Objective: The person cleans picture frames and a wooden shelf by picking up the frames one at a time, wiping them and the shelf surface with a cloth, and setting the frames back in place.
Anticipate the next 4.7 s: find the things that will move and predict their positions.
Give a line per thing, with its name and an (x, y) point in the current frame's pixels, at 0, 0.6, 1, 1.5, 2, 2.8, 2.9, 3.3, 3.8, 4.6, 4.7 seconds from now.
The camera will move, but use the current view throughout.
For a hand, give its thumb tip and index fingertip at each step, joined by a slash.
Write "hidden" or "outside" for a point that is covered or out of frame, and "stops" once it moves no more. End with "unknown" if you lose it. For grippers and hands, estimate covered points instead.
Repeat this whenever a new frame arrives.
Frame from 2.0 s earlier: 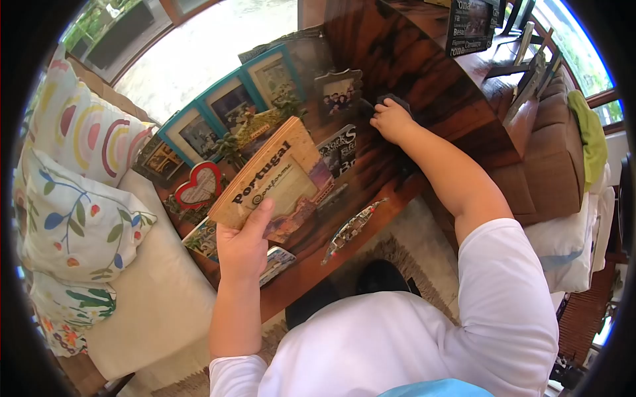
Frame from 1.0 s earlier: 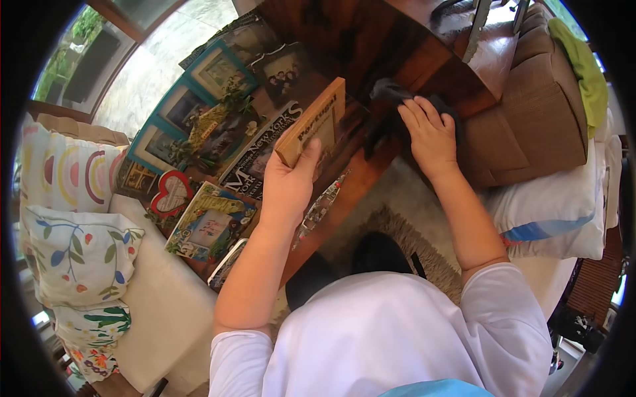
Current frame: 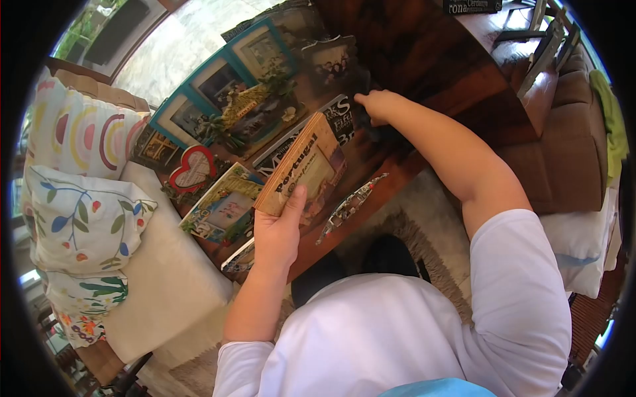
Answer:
wooden Portugal picture frame: (306, 171) (392, 155) (390, 100) (392, 103) (413, 91) (385, 65) (375, 58) (361, 55) (356, 39) (250, 198) (257, 198)
dark grey cleaning cloth: (366, 107) (473, 157) (448, 197) (421, 177) (411, 175) (394, 160) (394, 161) (394, 161) (394, 162) (322, 49) (323, 53)
small black picture frame: (410, 144) (410, 144) (410, 144) (410, 144) (407, 122) (374, 102) (364, 94) (348, 85) (349, 62) (274, 229) (280, 228)
grey metal San Francisco picture frame: (331, 66) (331, 66) (331, 66) (331, 66) (331, 66) (331, 66) (331, 66) (342, 41) (341, 30) (257, 179) (269, 176)
left hand: (300, 191)/(298, 169) (383, 155)/(383, 147) (392, 101)/(384, 98) (399, 113)/(381, 95) (428, 132)/(409, 105) (379, 86)/(379, 59) (369, 78)/(370, 51) (347, 71)/(345, 47) (345, 57)/(337, 35) (235, 239)/(203, 215) (243, 238)/(211, 213)
right hand: (376, 123)/(360, 101) (481, 176)/(491, 144) (442, 193)/(443, 178) (421, 161)/(434, 143) (413, 150)/(424, 137) (395, 147)/(407, 124) (395, 149)/(405, 126) (393, 151)/(402, 131) (397, 149)/(400, 135) (320, 77)/(310, 61) (323, 75)/(315, 59)

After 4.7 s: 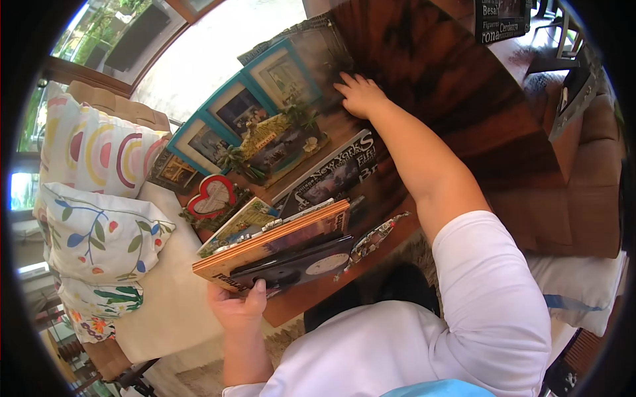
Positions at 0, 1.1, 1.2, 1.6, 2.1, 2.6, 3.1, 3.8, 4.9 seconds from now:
wooden Portugal picture frame: (275, 243) (291, 238) (290, 239) (298, 228) (284, 200) (325, 159) (427, 76) (446, 138) (434, 127)
dark grey cleaning cloth: (346, 77) (353, 106) (354, 111) (351, 119) (397, 161) (434, 230) (429, 220) (429, 206) (422, 212)
small black picture frame: (298, 265) (313, 259) (313, 258) (320, 250) (305, 223) (345, 197) (426, 116) (436, 162) (432, 164)
grey metal San Francisco picture frame: (288, 218) (295, 217) (296, 216) (304, 208) hidden hidden hidden hidden hidden
left hand: (260, 283)/(228, 255) (275, 278)/(245, 247) (273, 276)/(245, 246) (283, 268)/(255, 240) (269, 245)/(235, 220) (307, 216)/(271, 181) (405, 104)/(392, 72) (433, 156)/(432, 130) (432, 136)/(417, 125)
right hand: (346, 101)/(337, 83) (359, 102)/(354, 86) (351, 106)/(342, 94) (347, 116)/(331, 124) (410, 157)/(400, 162) (451, 217)/(446, 221) (439, 220)/(433, 218) (425, 181)/(452, 152) (418, 189)/(454, 151)

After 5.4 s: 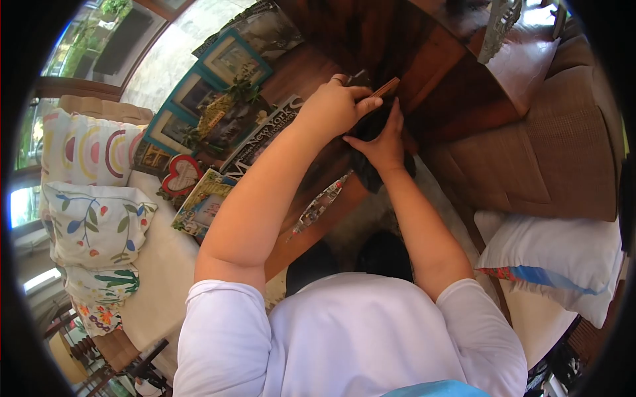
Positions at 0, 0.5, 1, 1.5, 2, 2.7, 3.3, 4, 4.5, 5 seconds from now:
wooden Portugal picture frame: (381, 93) (377, 99) (387, 119) (375, 99) (375, 108) (375, 107) (375, 108) (373, 106) (379, 90) (349, 80)
small black picture frame: (373, 123) (377, 124) (384, 137) (371, 123) (374, 125) (373, 125) (374, 125) (372, 122) (374, 120) (369, 115)
grey metal San Francisco picture frame: (358, 79) (361, 102) (358, 109) (345, 93) (352, 85) (312, 57) (289, 49) (302, 58) stops
left hand: (379, 106)/(363, 89) (368, 123)/(363, 96) (379, 125)/(362, 106) (364, 102)/(362, 102) (348, 85)/(347, 88) (287, 34)/(298, 45) (271, 26)/(274, 38) (291, 37)/(295, 53) (364, 110)/(367, 89) (331, 79)/(336, 63)
right hand: (346, 140)/(400, 99) (347, 143)/(401, 103) (351, 146)/(407, 108) (353, 140)/(390, 89) (358, 141)/(388, 91) (358, 139)/(387, 91) (357, 139)/(388, 92) (357, 137)/(384, 90) (356, 136)/(388, 87) (354, 134)/(395, 94)

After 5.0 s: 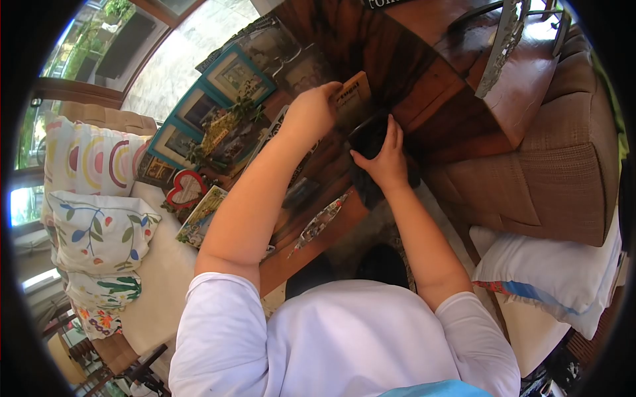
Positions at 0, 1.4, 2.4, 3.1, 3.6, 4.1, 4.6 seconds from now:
wooden Portugal picture frame: (350, 102) (340, 93) (339, 106) stops
dark grey cleaning cloth: (368, 187) (367, 193) (384, 215) (406, 199) (385, 207) (393, 209) (388, 192)
small black picture frame: (369, 136) (375, 144) (395, 185) (385, 169) (365, 185) (394, 176) (385, 157)
left hand: (333, 102)/(337, 85) (360, 125)/(361, 98) (379, 202)/(387, 189) (384, 170)/(384, 146) (350, 164)/(369, 157) (402, 167)/(401, 144) (391, 144)/(394, 129)
right hand: (354, 154)/(394, 115) (364, 160)/(396, 130) (379, 199)/(411, 163) (387, 203)/(411, 154) (377, 214)/(385, 188) (374, 193)/(407, 156) (379, 183)/(406, 149)

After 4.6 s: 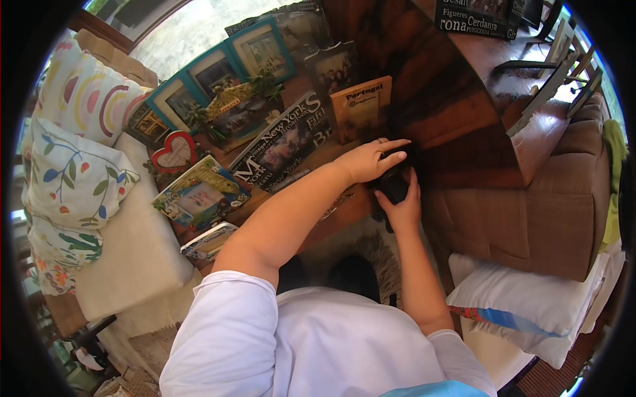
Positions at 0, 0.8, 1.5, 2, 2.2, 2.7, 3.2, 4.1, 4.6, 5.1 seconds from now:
wooden Portugal picture frame: (362, 109) (362, 109) (362, 109) (362, 109) (362, 109) (366, 105) (376, 126) (424, 227) (426, 212) (377, 102)
dark grey cleaning cloth: (386, 203) (398, 218) (408, 153) (412, 210) (423, 225) (420, 233) (434, 219) (469, 229) (418, 261) (418, 259)
left hand: (405, 157)/(408, 144) (391, 167)/(397, 152) (383, 174)/(393, 160) (389, 173)/(391, 145) (386, 160)/(377, 129) (342, 103)/(339, 97) (354, 134)/(345, 119) (418, 248)/(414, 238) (402, 238)/(393, 225) (358, 87)/(355, 75)
right hand: (379, 193)/(412, 166) (392, 213)/(409, 194) (405, 164)/(409, 146) (430, 203)/(434, 189) (450, 215)/(445, 198) (452, 217)/(443, 200) (470, 209)/(462, 180) (452, 251)/(467, 237) (429, 245)/(432, 235) (428, 248)/(432, 240)

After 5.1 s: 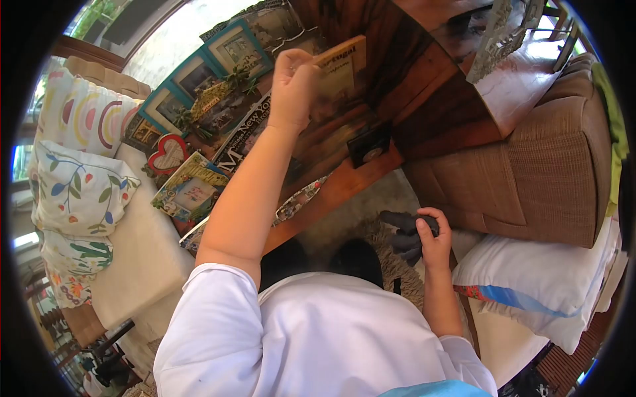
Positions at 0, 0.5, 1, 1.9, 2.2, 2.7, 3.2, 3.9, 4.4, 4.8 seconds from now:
dark grey cleaning cloth: (407, 234) (402, 235) (396, 233) (392, 240) (394, 241) (414, 192) (419, 199) (351, 217) (384, 151) (465, 174)
grey metal San Francisco picture frame: (303, 43) (303, 43) (303, 43) (305, 55) (283, 41) (278, 126) (350, 179) (366, 167) (360, 191) (357, 179)
left hand: (314, 67)/(310, 56) (311, 80)/(312, 74) (321, 84)/(322, 65) (288, 57)/(281, 45) (257, 34)/(249, 25) (225, 96)/(231, 73) (326, 140)/(330, 129) (345, 147)/(348, 140) (331, 142)/(344, 150) (313, 130)/(352, 135)
right hand: (417, 222)/(420, 214) (408, 224)/(411, 216) (399, 222)/(403, 213) (397, 226)/(400, 219) (412, 223)/(411, 215) (475, 177)/(478, 120) (420, 194)/(422, 170) (355, 213)/(355, 205) (390, 168)/(389, 140) (475, 183)/(501, 169)

